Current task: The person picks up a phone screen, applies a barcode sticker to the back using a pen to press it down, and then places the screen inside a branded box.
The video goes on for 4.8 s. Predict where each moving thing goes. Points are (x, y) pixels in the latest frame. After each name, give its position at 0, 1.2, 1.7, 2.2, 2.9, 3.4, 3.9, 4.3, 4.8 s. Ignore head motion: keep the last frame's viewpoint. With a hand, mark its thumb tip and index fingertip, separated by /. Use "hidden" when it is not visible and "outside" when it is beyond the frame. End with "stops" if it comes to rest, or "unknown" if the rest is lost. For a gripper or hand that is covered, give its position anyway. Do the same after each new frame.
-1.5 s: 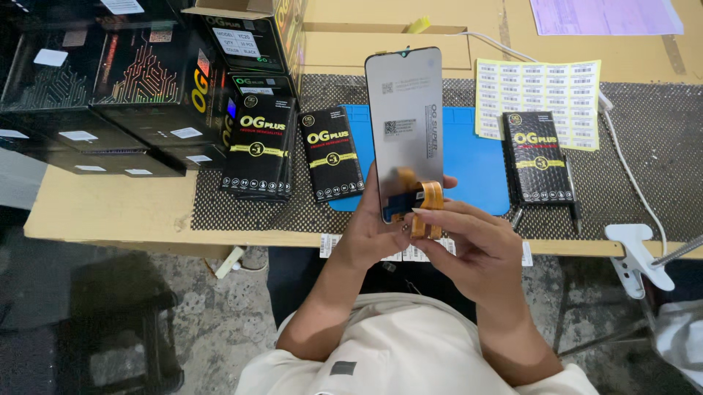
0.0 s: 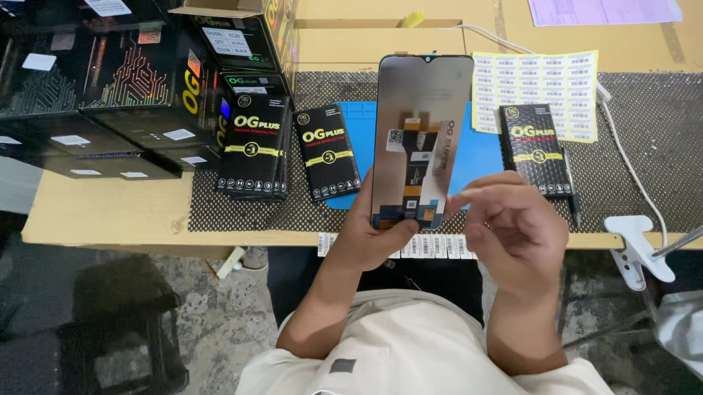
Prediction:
phone screen with orange flex cable: (421, 140) (401, 138) (426, 177) (456, 210) (460, 214) (449, 189) (430, 155) (440, 154) (434, 166)
left hand: (419, 226)/(400, 166) (413, 208)/(398, 145) (421, 246)/(435, 174) (436, 269)/(466, 209) (446, 271)/(467, 222) (433, 244)/(433, 173) (429, 233)/(407, 144) (447, 230)/(465, 183) (450, 256)/(456, 252)
right hand: (474, 228)/(473, 204) (441, 215)/(448, 197) (441, 219)/(436, 220) (495, 184)/(485, 147) (509, 207)/(469, 133) (493, 169)/(504, 138) (433, 170)/(459, 120) (442, 168)/(431, 135) (434, 180)/(424, 134)

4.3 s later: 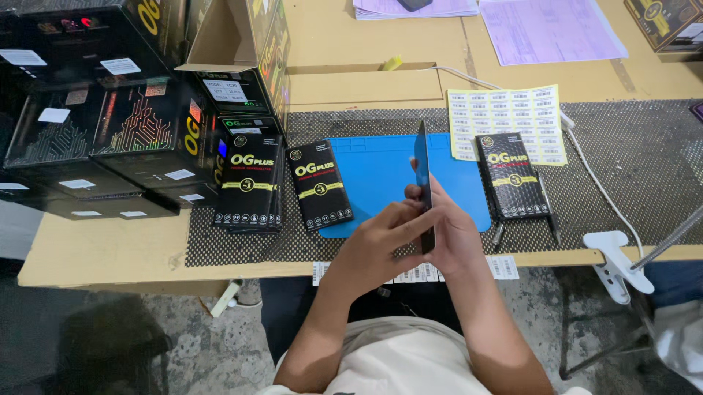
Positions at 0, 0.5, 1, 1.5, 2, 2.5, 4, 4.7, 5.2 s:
phone screen with orange flex cable: (424, 187) (420, 198) (420, 204) (417, 220) (404, 241) (402, 230) (406, 178) (425, 184) (405, 163)
clear OG Plus protective film: hidden hidden hidden hidden hidden hidden (406, 178) (429, 181) (373, 264)
left hand: (436, 256)/(448, 212) (440, 282)/(445, 277) (436, 286)/(447, 276) (429, 278)/(435, 271) (417, 232)/(420, 228) (417, 217)/(415, 209) (365, 222)/(361, 208) (391, 232)/(392, 221) (382, 226)/(385, 222)
right hand: (427, 198)/(415, 168) (421, 210)/(409, 168) (422, 215)/(402, 172) (420, 228)/(406, 177) (406, 258)/(398, 199) (404, 241)/(403, 179) (468, 182)/(468, 172) (457, 173)/(459, 170) (389, 321)/(380, 320)

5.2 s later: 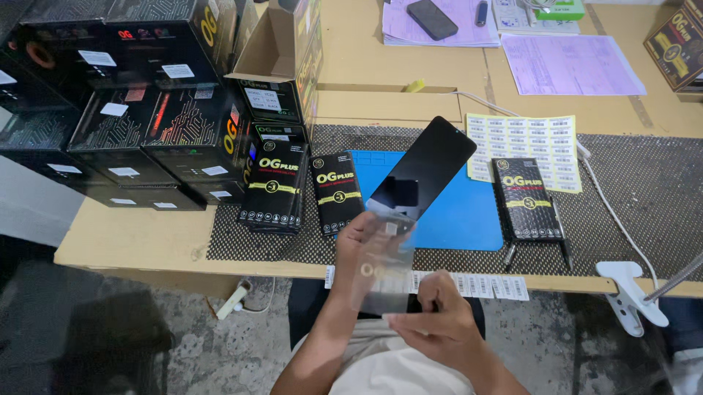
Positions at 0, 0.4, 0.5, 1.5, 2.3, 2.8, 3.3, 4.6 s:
phone screen with orange flex cable: (422, 176) (417, 175) (421, 177) (417, 211) (416, 215) (418, 213) (419, 217) (421, 244)
clear OG Plus protective film: (384, 267) (423, 275) (438, 269) (412, 270) (413, 274) (420, 238) (419, 217) (423, 243)
left hand: (396, 233)/(398, 230) (390, 236)/(387, 222) (388, 239)/(386, 232) (356, 246)/(351, 217) (353, 242)/(348, 215) (361, 242)/(356, 214) (360, 241)/(358, 216) (366, 238)/(372, 234)
right hand: (396, 323)/(388, 319) (486, 306)/(489, 306) (512, 289)/(508, 283) (481, 282)/(479, 277) (475, 291)/(478, 287) (493, 253)/(490, 253) (498, 246)/(505, 225) (495, 247)/(492, 251)

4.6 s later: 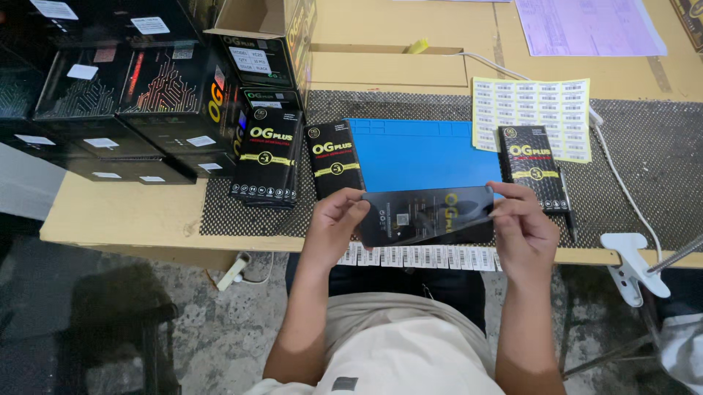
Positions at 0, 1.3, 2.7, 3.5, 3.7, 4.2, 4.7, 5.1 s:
phone screen with orange flex cable: (424, 216) (438, 203) (436, 134) (395, 136) (397, 137) (420, 147) (412, 147) (427, 153)
clear OG Plus protective film: (426, 215) (450, 205) (436, 134) (395, 136) (397, 137) (420, 147) (412, 147) (427, 153)
left hand: (366, 210)/(373, 206) (382, 190)/(391, 194) (408, 202)/(394, 184) (409, 202)/(393, 171) (414, 202)/(397, 174) (419, 216)/(410, 186) (417, 213)/(407, 179) (419, 220)/(414, 186)
right hand: (502, 218)/(498, 223) (544, 239)/(540, 232) (455, 180)/(435, 147) (401, 201)/(399, 180) (401, 202)/(401, 193) (440, 200)/(427, 212) (470, 178)/(418, 182) (454, 183)/(437, 174)

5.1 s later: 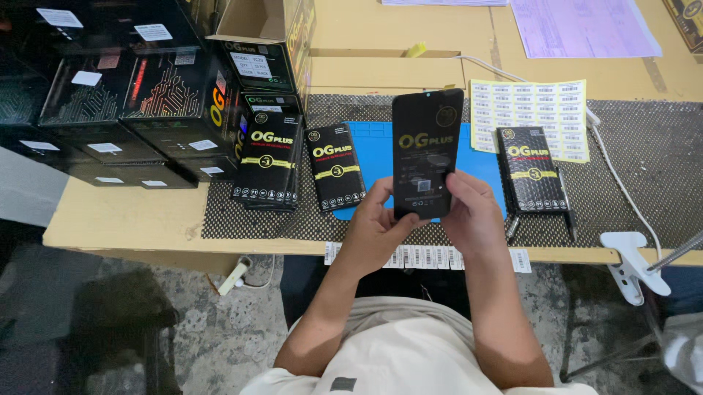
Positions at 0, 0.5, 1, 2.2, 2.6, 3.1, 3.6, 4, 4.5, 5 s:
phone screen with orange flex cable: (425, 155) (439, 164) (435, 164) (422, 175) (427, 178) (428, 178) (423, 180) (427, 178) (430, 172) (396, 161)
clear OG Plus protective film: (425, 155) (439, 164) (435, 164) (422, 175) (427, 178) (428, 178) (423, 180) (427, 178) (430, 172) hidden
left hand: (418, 221)/(412, 187) (424, 224)/(423, 197) (429, 224)/(427, 196) (427, 214)/(413, 189) (411, 201)/(417, 195) (377, 193)/(406, 189) (395, 196)/(406, 183) (383, 192)/(407, 189) (419, 214)/(409, 171) (380, 204)/(392, 168)
right hand: (452, 184)/(435, 175) (433, 186)/(429, 176) (444, 169)/(428, 176) (435, 194)/(418, 184) (438, 198)/(425, 184) (444, 197)/(429, 183) (435, 200)/(421, 187) (442, 198)/(427, 183) (440, 199)/(425, 185) (399, 223)/(423, 170)

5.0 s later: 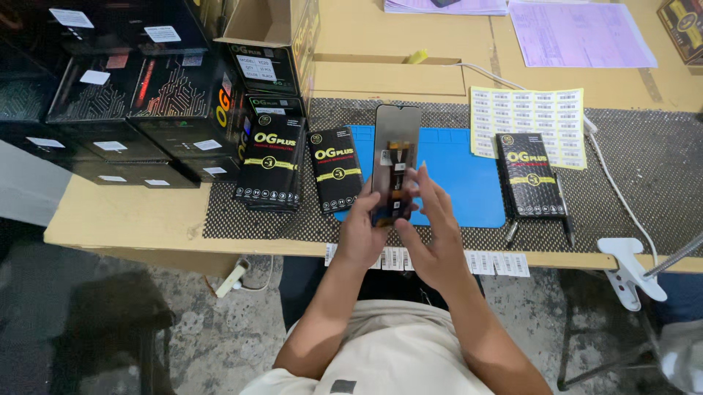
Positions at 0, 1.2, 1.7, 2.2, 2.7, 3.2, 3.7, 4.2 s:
phone screen with orange flex cable: (395, 166) (379, 162) (381, 164) (405, 172) (397, 175) (403, 179) (408, 178) (418, 179)
white barcode sticker: (521, 263) (521, 263) (521, 263) (521, 263) (521, 264) (521, 265) (540, 260) (412, 208)
left hand: (379, 208)/(392, 172) (378, 240)/(380, 170) (380, 239)/(379, 170) (395, 235)/(398, 175) (391, 252)/(390, 178) (393, 251)/(395, 179) (401, 240)/(405, 183) (415, 256)/(410, 189)
right hand: (398, 226)/(423, 175) (415, 264)/(403, 264) (417, 253)/(427, 229) (410, 254)/(452, 202) (494, 260)/(488, 262) (530, 274)/(531, 294) (546, 270)/(538, 275) (406, 215)/(425, 210)

